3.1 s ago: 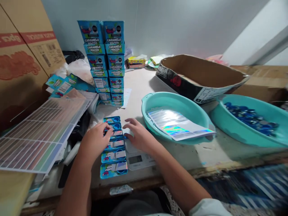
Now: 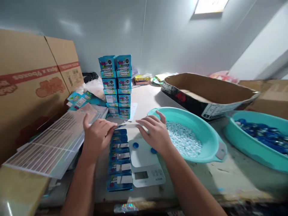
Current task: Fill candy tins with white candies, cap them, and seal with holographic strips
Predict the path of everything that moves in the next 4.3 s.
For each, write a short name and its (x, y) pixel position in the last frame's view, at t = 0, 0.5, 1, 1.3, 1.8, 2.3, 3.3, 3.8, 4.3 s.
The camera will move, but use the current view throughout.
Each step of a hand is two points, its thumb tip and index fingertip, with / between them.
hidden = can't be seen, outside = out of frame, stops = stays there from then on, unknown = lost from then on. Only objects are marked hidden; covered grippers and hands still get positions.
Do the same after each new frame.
holographic sticker sheet: (127, 124) (127, 135) (119, 129) (121, 129) (118, 124) (117, 126) (129, 124) (137, 121) (138, 121)
left hand: (114, 126)/(116, 127) (117, 132)/(124, 129) (116, 130)/(122, 130) (119, 129)/(122, 127) (121, 129)/(122, 125) (118, 130)/(121, 130) (119, 126)/(116, 128) (121, 129)/(118, 131) (119, 135)/(115, 138)
right hand: (136, 123)/(132, 124) (127, 137)/(122, 132) (130, 129)/(122, 130) (130, 129)/(124, 131) (131, 130)/(126, 131) (130, 129)/(125, 132) (138, 122)/(133, 117) (123, 132)/(124, 133) (123, 134)/(125, 129)

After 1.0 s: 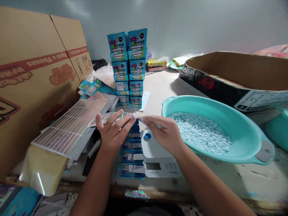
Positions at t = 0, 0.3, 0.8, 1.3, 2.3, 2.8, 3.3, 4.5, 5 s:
holographic sticker sheet: (134, 118) (137, 119) (134, 114) (134, 115) (149, 112) (157, 110) (157, 110) (151, 107) (148, 101)
left hand: (129, 120)/(135, 120) (132, 118)/(135, 117) (133, 119)/(135, 114) (131, 120)/(133, 120) (131, 115)/(128, 118) (133, 119)/(130, 122) (131, 125)/(127, 128) (129, 117)/(133, 117) (142, 129)/(141, 130)
right hand: (145, 120)/(135, 120) (145, 120)/(137, 121) (146, 120)/(139, 122) (145, 120)/(138, 122) (154, 112)/(148, 106) (136, 122)/(137, 124) (136, 124)/(137, 120) (160, 108)/(157, 104) (160, 109)/(155, 106)

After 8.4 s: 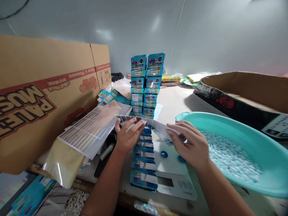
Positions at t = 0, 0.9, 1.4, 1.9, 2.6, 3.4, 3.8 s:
holographic sticker sheet: (149, 123) (186, 118) (216, 139) (275, 181) (256, 170) stops
holographic strip: hidden (141, 121) (147, 123) (145, 123) (148, 123) (147, 130) (150, 132)
left hand: (142, 125)/(143, 128) (139, 123)/(138, 119) (142, 124)/(140, 124) (141, 121)/(137, 121) (147, 126)/(141, 123) (141, 130)/(140, 124) (150, 130)/(149, 130)
right hand: (169, 129)/(163, 127) (210, 119)/(213, 114) unknown

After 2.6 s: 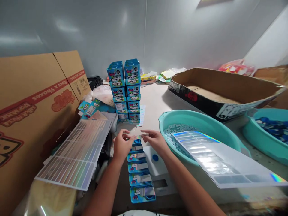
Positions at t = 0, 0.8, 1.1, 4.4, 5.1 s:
single row of blue candy packs: (139, 168) (139, 168) (139, 168) (164, 121) (162, 116)
white digital scale: (158, 170) (158, 170) (158, 170) (187, 164) (197, 170)
holographic strip: (136, 133) (136, 138) (139, 139) hidden hidden
left hand: (135, 136)/(129, 134) (131, 138)/(128, 133) (139, 138)/(138, 137) (167, 137)/(160, 125) (101, 85)/(106, 85)
right hand: (140, 134)/(140, 133) (139, 137)/(146, 137) (138, 137)/(141, 140) (189, 161)/(186, 149) (157, 82)/(151, 86)

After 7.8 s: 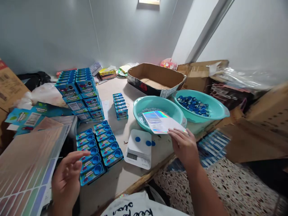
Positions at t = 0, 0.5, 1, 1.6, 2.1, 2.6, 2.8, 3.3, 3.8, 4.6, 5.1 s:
holographic sticker sheet: (162, 122) (108, 154) (105, 136) (116, 161) (104, 152) (97, 152) (96, 147) (129, 135) (135, 131) stops
holographic strip: hidden hidden hidden hidden hidden hidden hidden (90, 150) (109, 146) (115, 150) (115, 151)
left hand: (78, 163)/(79, 159) (75, 147)/(105, 138) (93, 153)/(88, 141) (96, 141)/(98, 127) (97, 141)/(100, 132) (96, 144)/(99, 141) (97, 149)/(100, 151) (89, 145)/(82, 143) (104, 145)/(101, 150) (109, 152)/(109, 157) (108, 154)/(105, 152)
right hand: (172, 136)/(165, 134) (131, 187)/(113, 189) (125, 129)/(125, 134) (104, 134)/(98, 142) (106, 132)/(103, 134) (106, 132)/(104, 138) (108, 129)/(105, 135) (140, 118)/(134, 116) (126, 139)/(120, 134) (119, 145)/(119, 148) (118, 146)/(118, 145)

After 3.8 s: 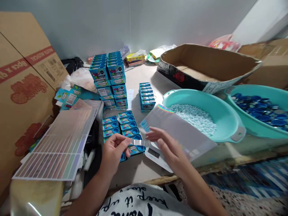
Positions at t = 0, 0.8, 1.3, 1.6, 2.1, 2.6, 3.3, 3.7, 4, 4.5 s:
holographic sticker sheet: (178, 132) (178, 132) (178, 132) (178, 132) (167, 138) (165, 138) hidden hidden hidden hidden
left hand: (130, 137)/(126, 141) (133, 144)/(131, 149) (130, 145)/(128, 142) (124, 141)/(127, 144) (121, 145)/(124, 147) (118, 151)/(121, 150) (161, 127)/(173, 122) (158, 132)/(169, 133) (157, 134)/(167, 133) (158, 136)/(165, 134)
right hand: (156, 138)/(147, 129) (144, 140)/(143, 143) (142, 140)/(141, 138) (146, 146)/(139, 139) (164, 119)/(165, 114) (169, 124)/(173, 122) (182, 135)/(173, 130) (186, 137)/(177, 136) (180, 143)/(169, 141) (178, 143)/(171, 141)

